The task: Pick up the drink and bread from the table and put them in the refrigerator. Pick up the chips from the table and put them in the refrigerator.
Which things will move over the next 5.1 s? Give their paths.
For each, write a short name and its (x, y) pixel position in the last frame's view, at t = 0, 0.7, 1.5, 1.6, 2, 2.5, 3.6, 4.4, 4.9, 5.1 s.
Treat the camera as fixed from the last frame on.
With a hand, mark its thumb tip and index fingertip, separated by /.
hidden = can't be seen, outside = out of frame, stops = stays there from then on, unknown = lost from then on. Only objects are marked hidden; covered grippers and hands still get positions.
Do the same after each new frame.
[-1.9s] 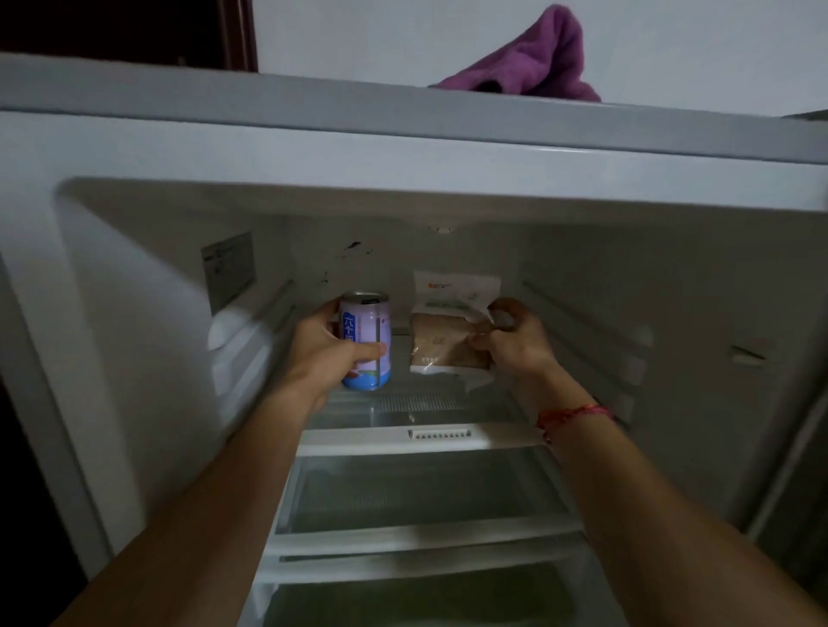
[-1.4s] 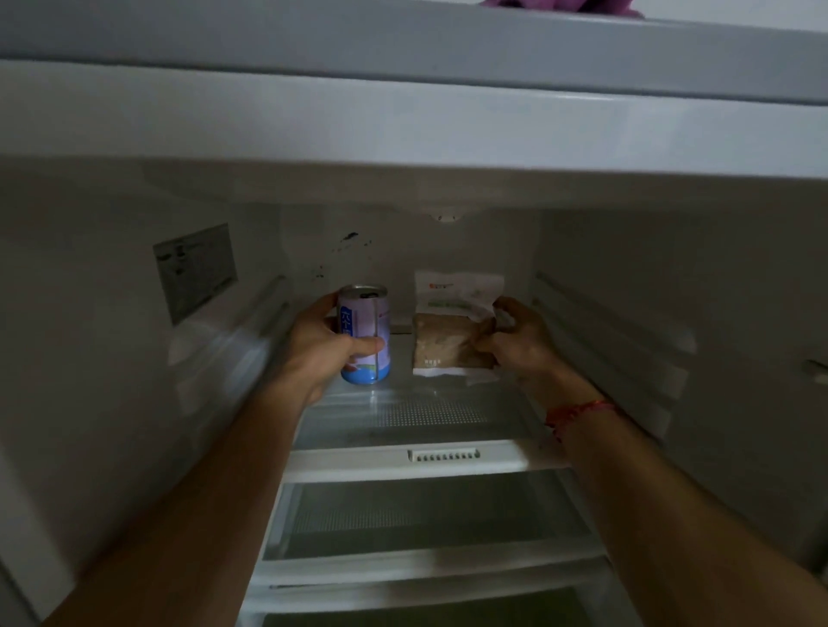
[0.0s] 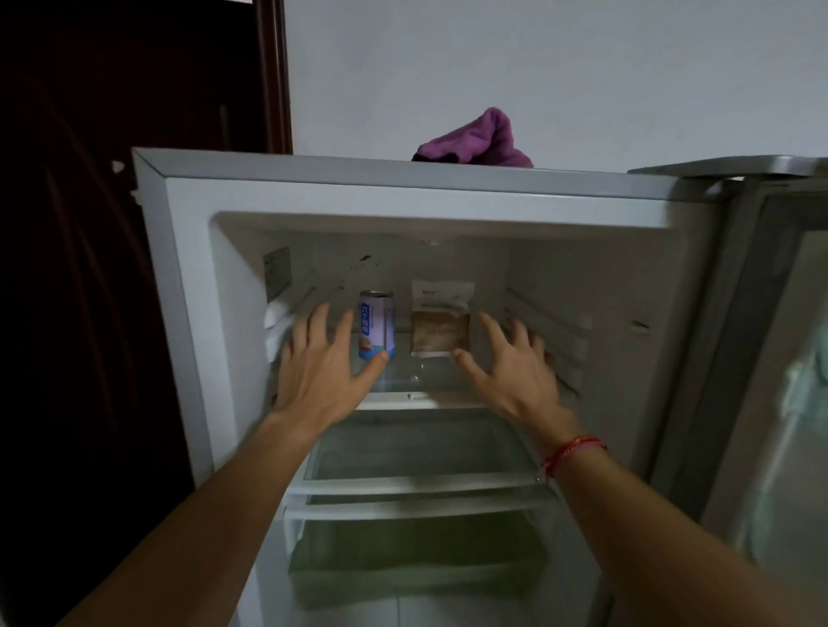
left hand: (382, 350)/(347, 313) (395, 390)/(359, 336) outside/(232, 512) outside/(214, 567) unknown
right hand: (457, 348)/(479, 309) (465, 376)/(483, 322) outside/(480, 491) outside/(501, 542) unknown

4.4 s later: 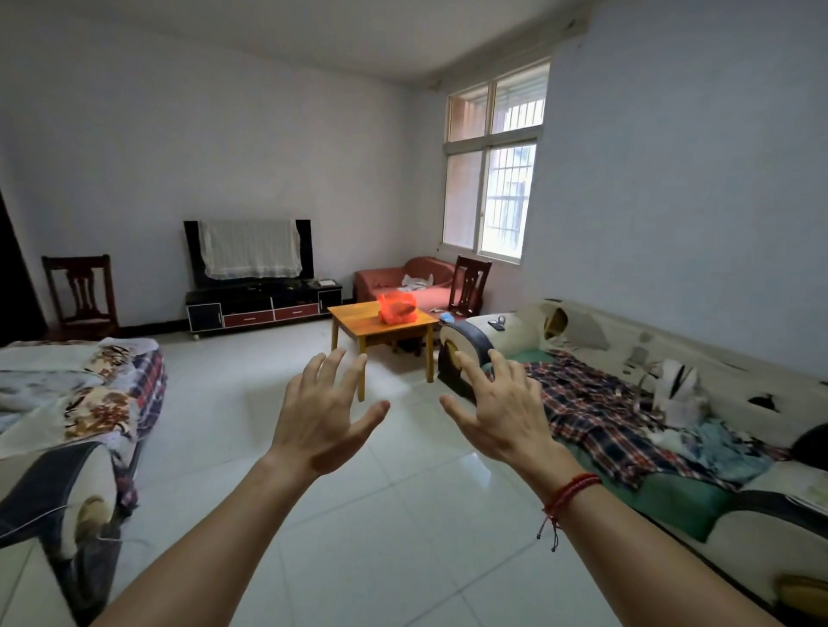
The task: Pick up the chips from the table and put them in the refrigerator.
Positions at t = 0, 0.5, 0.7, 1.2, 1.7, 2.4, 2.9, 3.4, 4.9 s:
left hand: (384, 400)/(361, 359) (409, 382)/(385, 350) (411, 372)/(389, 343) (387, 332)/(375, 316) (397, 304)/(386, 295) (408, 281)/(400, 275) (398, 271)/(391, 267) (399, 268)/(393, 266) (392, 277)/(387, 280)
right hand: (444, 390)/(460, 346) (457, 375)/(469, 338) (451, 368)/(463, 336) (421, 333)/(430, 314) (421, 305)/(428, 290) (428, 284)/(432, 276) (414, 273)/(419, 266) (413, 274)/(418, 267) (403, 281)/(407, 278)

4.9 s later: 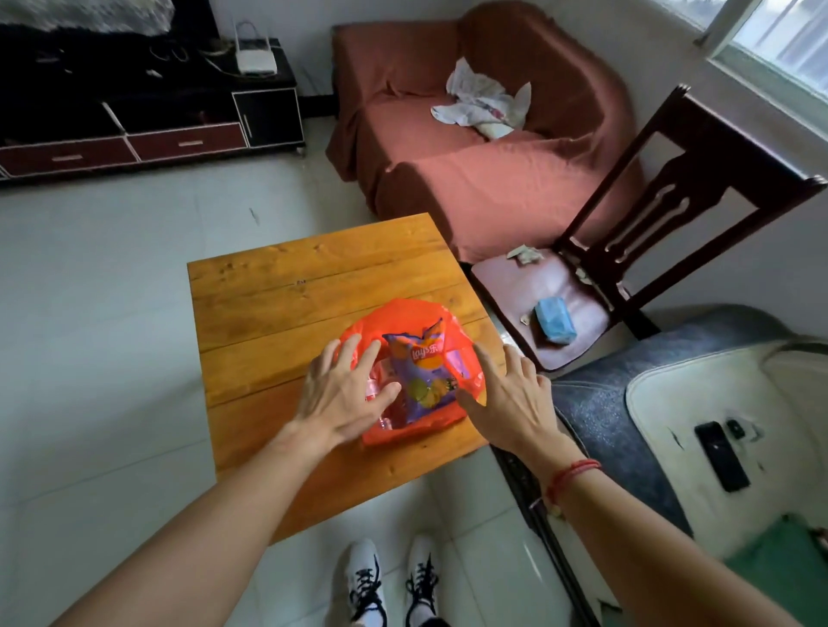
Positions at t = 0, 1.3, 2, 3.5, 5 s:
blue bag of Lay's chips: (423, 374) (427, 366) (428, 374) outside hidden
left hand: (395, 382)/(375, 339) (430, 359)/(398, 363) (428, 371)/(404, 370) outside unknown
right hand: (458, 384)/(478, 339) (438, 367)/(451, 362) (434, 369)/(444, 365) outside unknown

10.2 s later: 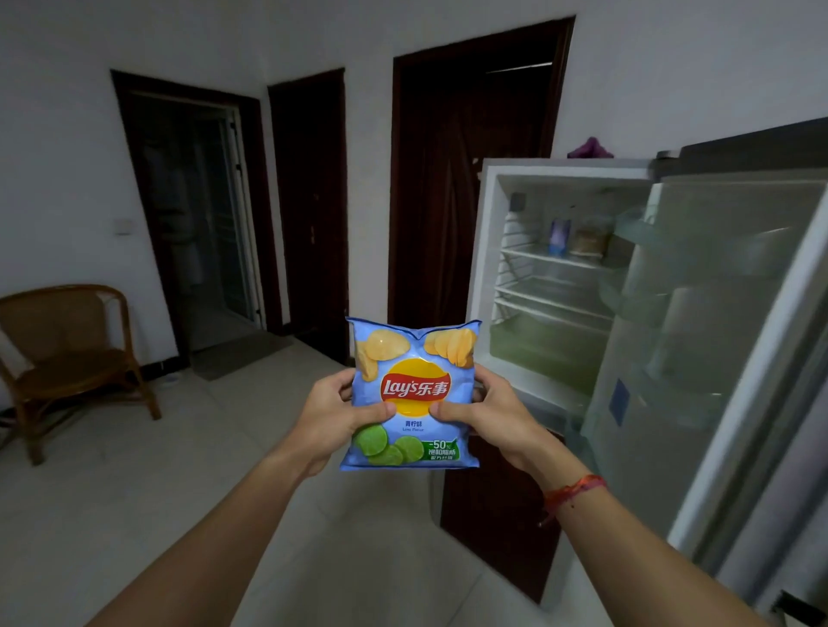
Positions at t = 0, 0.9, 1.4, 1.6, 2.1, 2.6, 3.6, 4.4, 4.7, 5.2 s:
blue bag of Lay's chips: (413, 394) (420, 295) (465, 282) (490, 276) (539, 274) (561, 292) (619, 307) (683, 329) (682, 342) (670, 332)
left hand: (396, 408)/(387, 379) (407, 302)/(408, 291) (455, 287)/(458, 277) (478, 282)/(486, 271) (518, 272)/(543, 270) (542, 287)/(576, 288) (616, 305)/(627, 290) (677, 330)/(689, 309) (672, 337)/(688, 324) (650, 324)/(677, 311)
right hand: (430, 412)/(436, 377) (427, 304)/(435, 289) (470, 290)/(482, 278) (494, 284)/(508, 274) (546, 288)/(565, 278) (560, 307)/(588, 299) (621, 312)/(659, 307) (683, 341)/(727, 326) (678, 353)/(747, 350) (677, 346)/(742, 341)

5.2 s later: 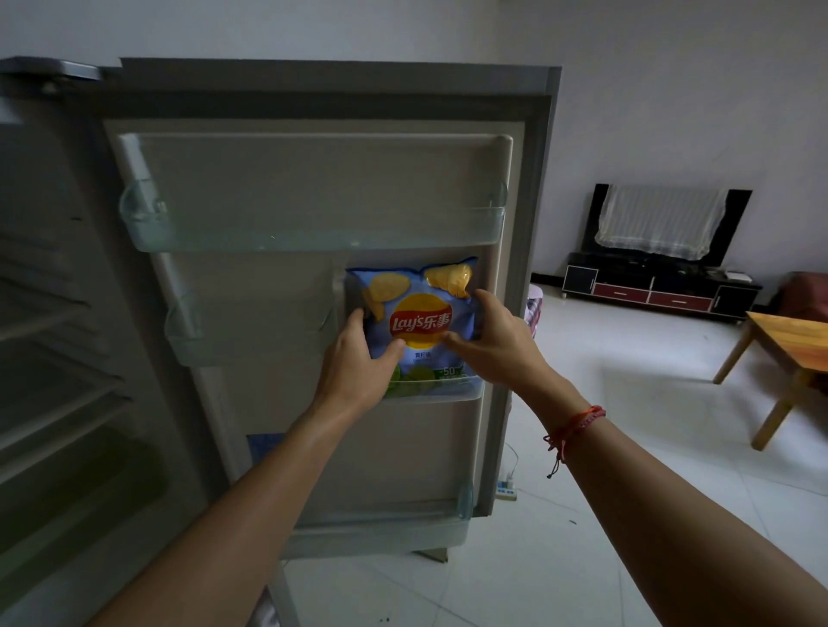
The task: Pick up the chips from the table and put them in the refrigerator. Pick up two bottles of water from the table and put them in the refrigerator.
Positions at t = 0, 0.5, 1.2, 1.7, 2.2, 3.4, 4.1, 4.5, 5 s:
left hand: (403, 336)/(380, 307) (373, 387)/(338, 347) (464, 415)/(428, 356) (629, 479)/(599, 393) outside outside outside outside outside
right hand: (443, 335)/(467, 295) (445, 376)/(472, 314) (544, 409)/(574, 336) (791, 535)/outside outside outside outside outside outside

